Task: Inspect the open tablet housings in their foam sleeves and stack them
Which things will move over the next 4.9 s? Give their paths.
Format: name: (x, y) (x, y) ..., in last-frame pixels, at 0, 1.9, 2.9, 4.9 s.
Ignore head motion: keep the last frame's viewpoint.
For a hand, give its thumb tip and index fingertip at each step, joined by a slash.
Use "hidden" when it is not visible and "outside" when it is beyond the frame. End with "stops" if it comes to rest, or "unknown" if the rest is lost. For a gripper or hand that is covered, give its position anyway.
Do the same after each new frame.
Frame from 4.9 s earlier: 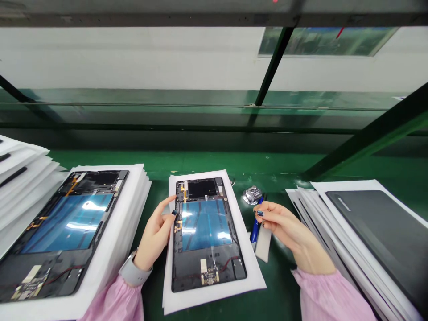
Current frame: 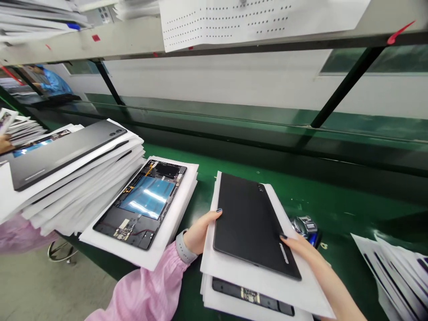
black tablet housing with white foam sleeve: (251, 223) (259, 229) (253, 253) (268, 211)
left hand: (224, 212)/(237, 219) (231, 236)/(233, 219) (223, 248)/(232, 232) (217, 203)/(237, 209)
right hand: (280, 236)/(273, 222) (330, 265)/(301, 229) (317, 266)/(291, 235) unknown

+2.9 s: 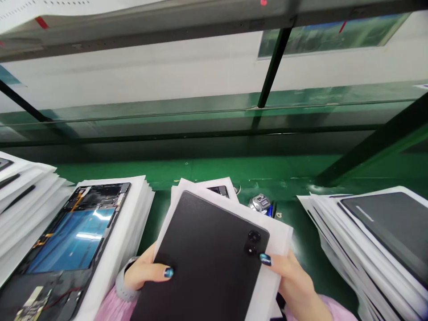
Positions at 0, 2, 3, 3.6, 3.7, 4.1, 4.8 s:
black tablet housing with white foam sleeve: (204, 263) (212, 211) (190, 225) (188, 225) (188, 226) (196, 235) (200, 243)
left hand: (169, 273)/(187, 244) (158, 221)/(187, 216) (165, 235)/(173, 226) (161, 234)/(165, 238) (161, 235)/(165, 239) (160, 232)/(169, 240) (163, 231)/(184, 231)

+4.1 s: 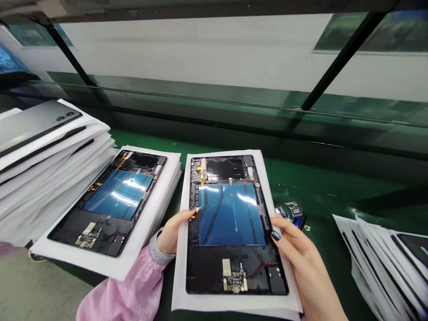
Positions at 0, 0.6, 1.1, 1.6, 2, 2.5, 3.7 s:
black tablet housing with white foam sleeve: (231, 221) (233, 229) (239, 234) (243, 233) (243, 234) (243, 236) (253, 247)
left hand: (198, 209)/(203, 218) (201, 208)/(217, 214) (200, 208)/(221, 213) (206, 228)/(216, 205) (210, 221)/(216, 203) (212, 225)/(219, 201) (205, 214)/(215, 207)
right hand: (273, 230)/(267, 223) (268, 228)/(256, 215) (267, 231)/(262, 230) unknown

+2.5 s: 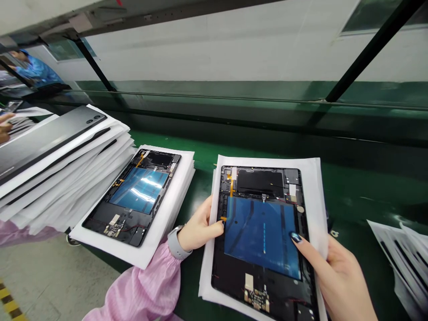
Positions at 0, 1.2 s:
black tablet housing with white foam sleeve: (261, 238) (272, 251)
left hand: (227, 224)/(234, 201) (221, 213)/(230, 206)
right hand: (293, 234)/(287, 234) (307, 236)/(293, 226)

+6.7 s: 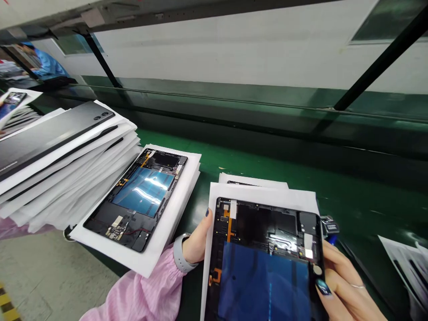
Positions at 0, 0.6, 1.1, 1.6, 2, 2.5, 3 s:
black tablet housing with white foam sleeve: (266, 278) (256, 272) (253, 263) (258, 253) (263, 247) (261, 234) (261, 240)
left hand: (214, 209)/(244, 218) (218, 208)/(230, 209) (218, 201)/(234, 200) (215, 193)/(228, 187) (229, 211)/(232, 196) (228, 198)/(233, 181) (223, 208)/(230, 185)
right hand: (315, 272)/(318, 299) (310, 254)/(312, 224) (309, 266)/(306, 228) (300, 254)/(297, 254) (305, 248)/(299, 225) (296, 243)/(305, 228) (325, 235)/(327, 218)

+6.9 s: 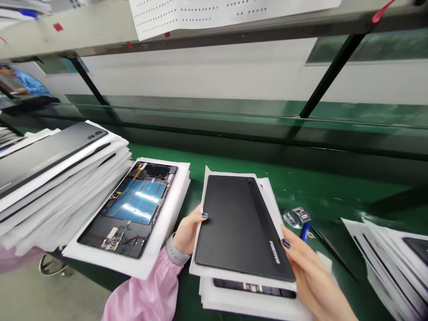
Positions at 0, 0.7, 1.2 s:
right hand: (283, 239)/(275, 226) (286, 241)/(282, 245) (278, 245)/(280, 232)

